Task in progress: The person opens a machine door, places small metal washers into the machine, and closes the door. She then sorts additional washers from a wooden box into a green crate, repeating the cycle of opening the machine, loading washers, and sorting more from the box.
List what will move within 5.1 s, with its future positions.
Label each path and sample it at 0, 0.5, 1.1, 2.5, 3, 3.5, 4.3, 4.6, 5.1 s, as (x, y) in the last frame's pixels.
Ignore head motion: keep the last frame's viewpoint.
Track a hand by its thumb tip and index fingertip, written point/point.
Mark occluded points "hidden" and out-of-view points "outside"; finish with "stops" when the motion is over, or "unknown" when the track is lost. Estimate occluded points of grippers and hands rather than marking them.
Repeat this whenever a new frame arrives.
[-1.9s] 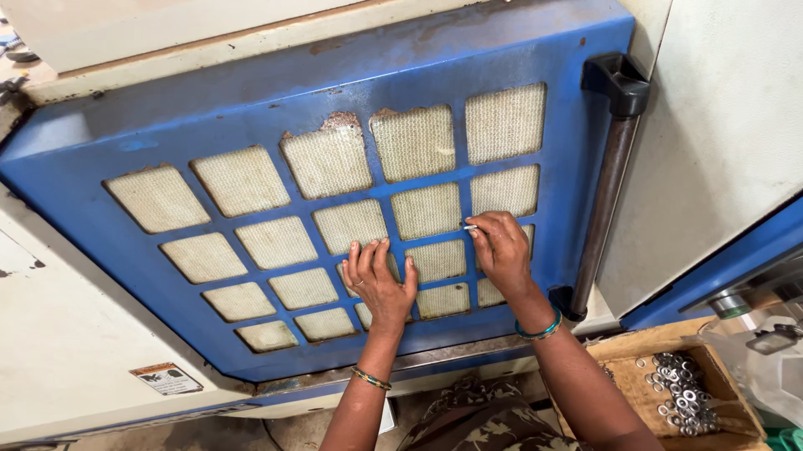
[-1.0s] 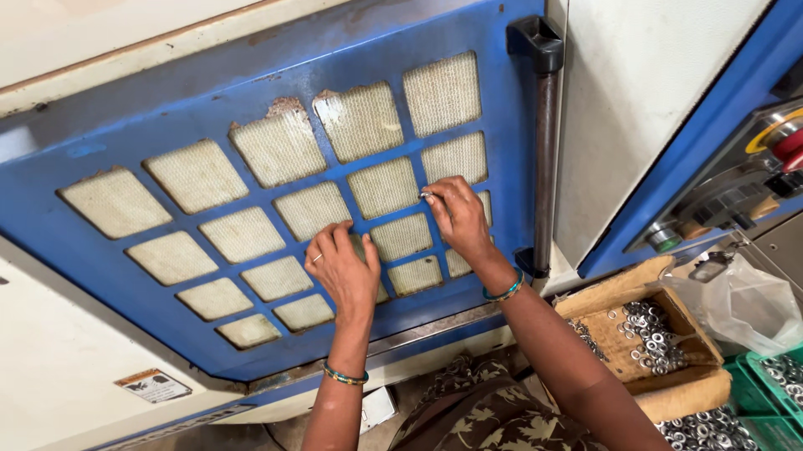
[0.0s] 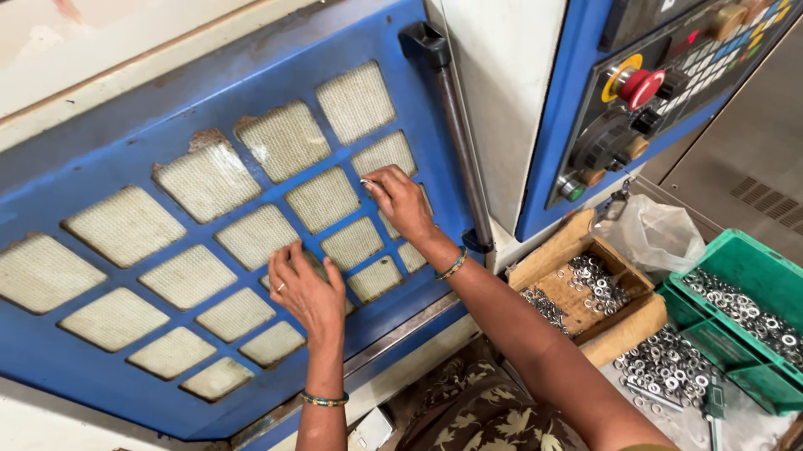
left hand: (327, 261)/(296, 243) (321, 261)/(288, 240) (306, 257)/(284, 243) (298, 257)/(282, 243) (299, 258)/(282, 243) (306, 254)/(301, 265) (308, 259)/(303, 272) stops
right hand: (369, 185)/(367, 177) (362, 188)/(361, 175) (358, 178)/(354, 166) (356, 183)/(353, 174) stops

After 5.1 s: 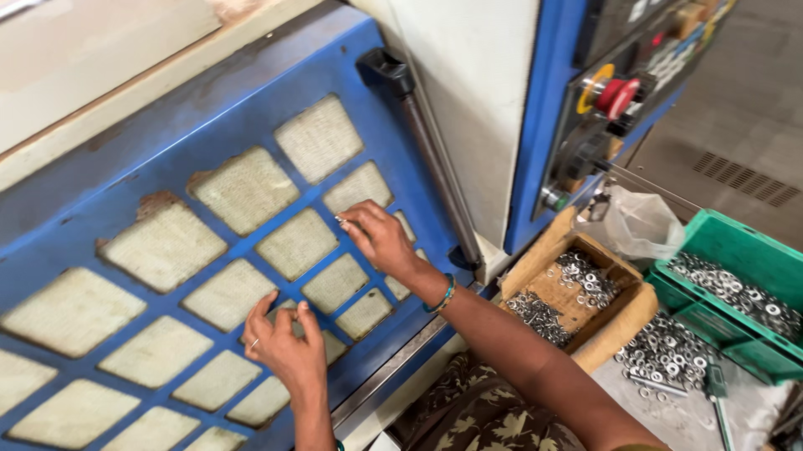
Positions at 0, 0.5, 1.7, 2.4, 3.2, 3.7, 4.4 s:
blue sliding machine door: (231, 297) (231, 297) (231, 297) (231, 297) (225, 318) (189, 347) (118, 397)
small metal washer: (339, 219) (342, 222) (347, 231) (434, 215) (462, 242) (458, 259) (407, 295)
left hand: (305, 305)/(302, 319) (307, 307)/(305, 324) (300, 308)/(290, 303) (416, 213)/(397, 184) (425, 168)/(430, 172) (382, 195)/(392, 200) (235, 306)/(249, 305)
right hand: (344, 225)/(341, 216) (347, 229)/(343, 218) (349, 235)/(345, 224) (437, 216)/(434, 211) (466, 248)/(467, 242) (463, 262)/(455, 259) (413, 296)/(410, 296)

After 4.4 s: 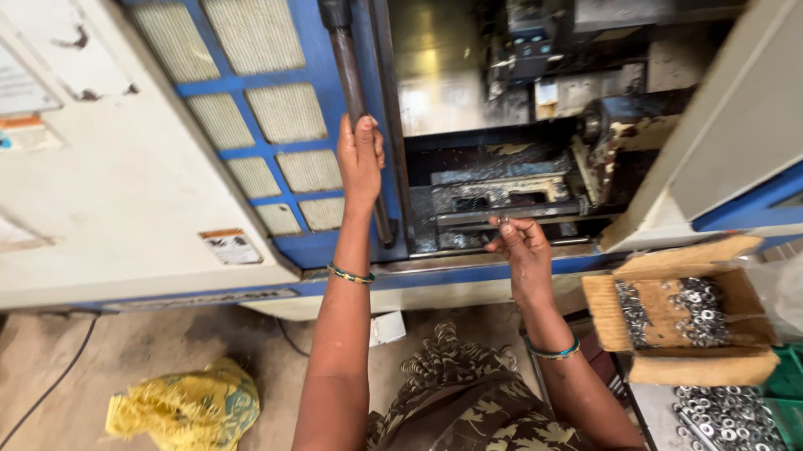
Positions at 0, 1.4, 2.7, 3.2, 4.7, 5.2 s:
blue sliding machine door: (251, 125) (286, 109) stops
small metal washer: (503, 220) (412, 130) (401, 129) (401, 137) stops
left hand: (364, 119)/(374, 127) (288, 156)/(254, 161) (266, 173)/(226, 177) stops
right hand: (507, 226)/(504, 224) (414, 128)/(415, 131) (406, 128)/(403, 131) (402, 139)/(401, 141) stops

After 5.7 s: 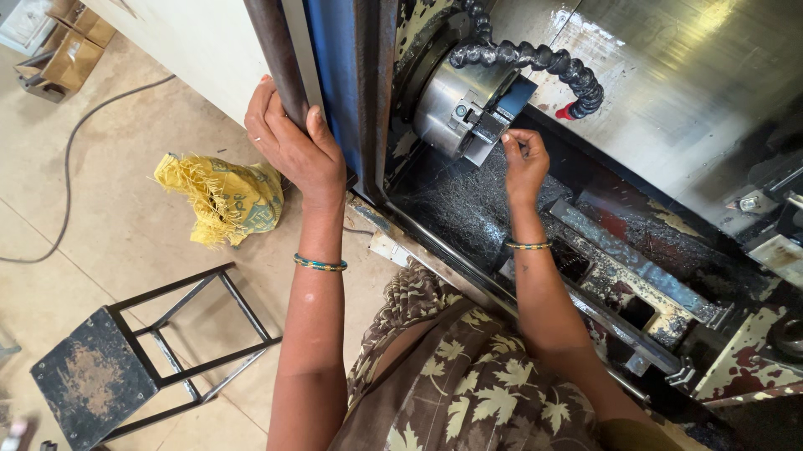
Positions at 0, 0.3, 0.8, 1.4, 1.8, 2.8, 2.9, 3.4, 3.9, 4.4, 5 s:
blue sliding machine door: (334, 81) (334, 81) (334, 81) (334, 81) (334, 81) (334, 81) (334, 81) (334, 81) (375, 79) (400, 60) (507, 79)
left hand: (314, 107)/(282, 85) (314, 108)/(282, 84) (311, 104)/(280, 83) (307, 108)/(279, 87) (309, 110)/(280, 95) (312, 114)/(286, 99) (311, 115)/(285, 99) (318, 103)/(293, 90) (355, 110)/(348, 104) (469, 179)/(468, 163) (588, 278)/(599, 263)
right hand: (505, 136)/(509, 136) (505, 135)/(511, 129) (508, 138)/(507, 126) (497, 158)/(506, 129) (496, 161)/(506, 131) (498, 162)/(511, 133) (499, 163)/(510, 135) (497, 157)/(510, 129) (512, 163)/(519, 142) (583, 241)/(594, 228) (676, 449)/outside

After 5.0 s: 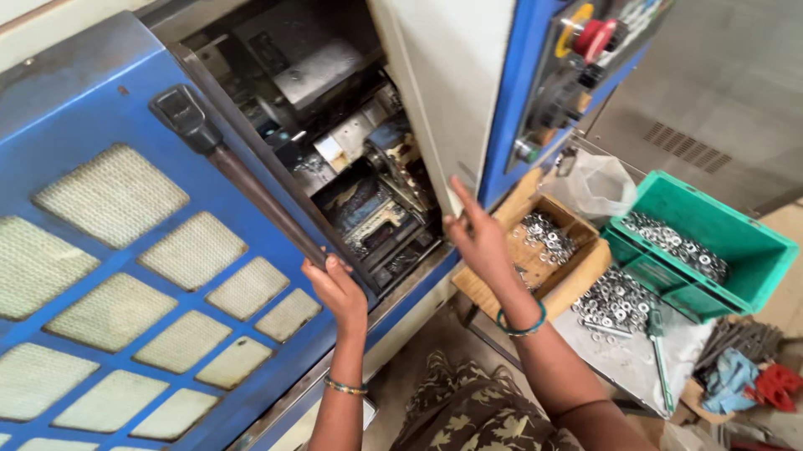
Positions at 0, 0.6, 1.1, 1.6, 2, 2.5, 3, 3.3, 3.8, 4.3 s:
blue sliding machine door: (107, 313) (172, 297) (187, 288) (179, 277) stops
left hand: (330, 257)/(322, 247) (422, 201)/(415, 200) (433, 194)/(415, 194) (451, 225)/(413, 212) (424, 171)/(412, 164) (423, 174)/(417, 171) (414, 173)/(407, 171) (417, 174)/(408, 170) (420, 178)/(406, 170) (505, 269)/(492, 248)
right hand: (449, 218)/(456, 175) (532, 202)/(542, 157) (546, 192)/(540, 153) (532, 229)/(527, 209) (602, 150)/(599, 113) (591, 135)/(581, 99) (560, 182)/(541, 148) (538, 190)/(524, 153) (534, 193)/(520, 162) (533, 266)/(524, 256)

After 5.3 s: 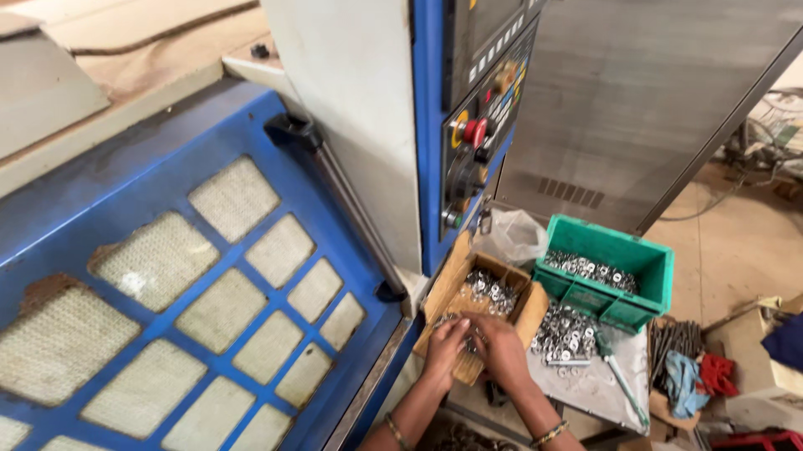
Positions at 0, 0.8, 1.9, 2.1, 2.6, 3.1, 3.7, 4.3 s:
small metal washer: (469, 328) (508, 314) (606, 271) (612, 265) (618, 250) hidden hidden hidden
left hand: (463, 324)/(467, 321) (482, 304)/(506, 305) (592, 270)/(604, 268) (588, 261)/(597, 251) (530, 267)/(530, 269) (481, 293)/(484, 292) (467, 312)/(465, 306) (469, 302)/(468, 304)
right hand: (474, 337)/(466, 315) (507, 320)/(511, 299) (606, 276)/(607, 269) (607, 277)/(611, 257) (615, 250)/(619, 239) (567, 272)/(562, 265) (514, 328)/(506, 323) (517, 330)/(508, 325)

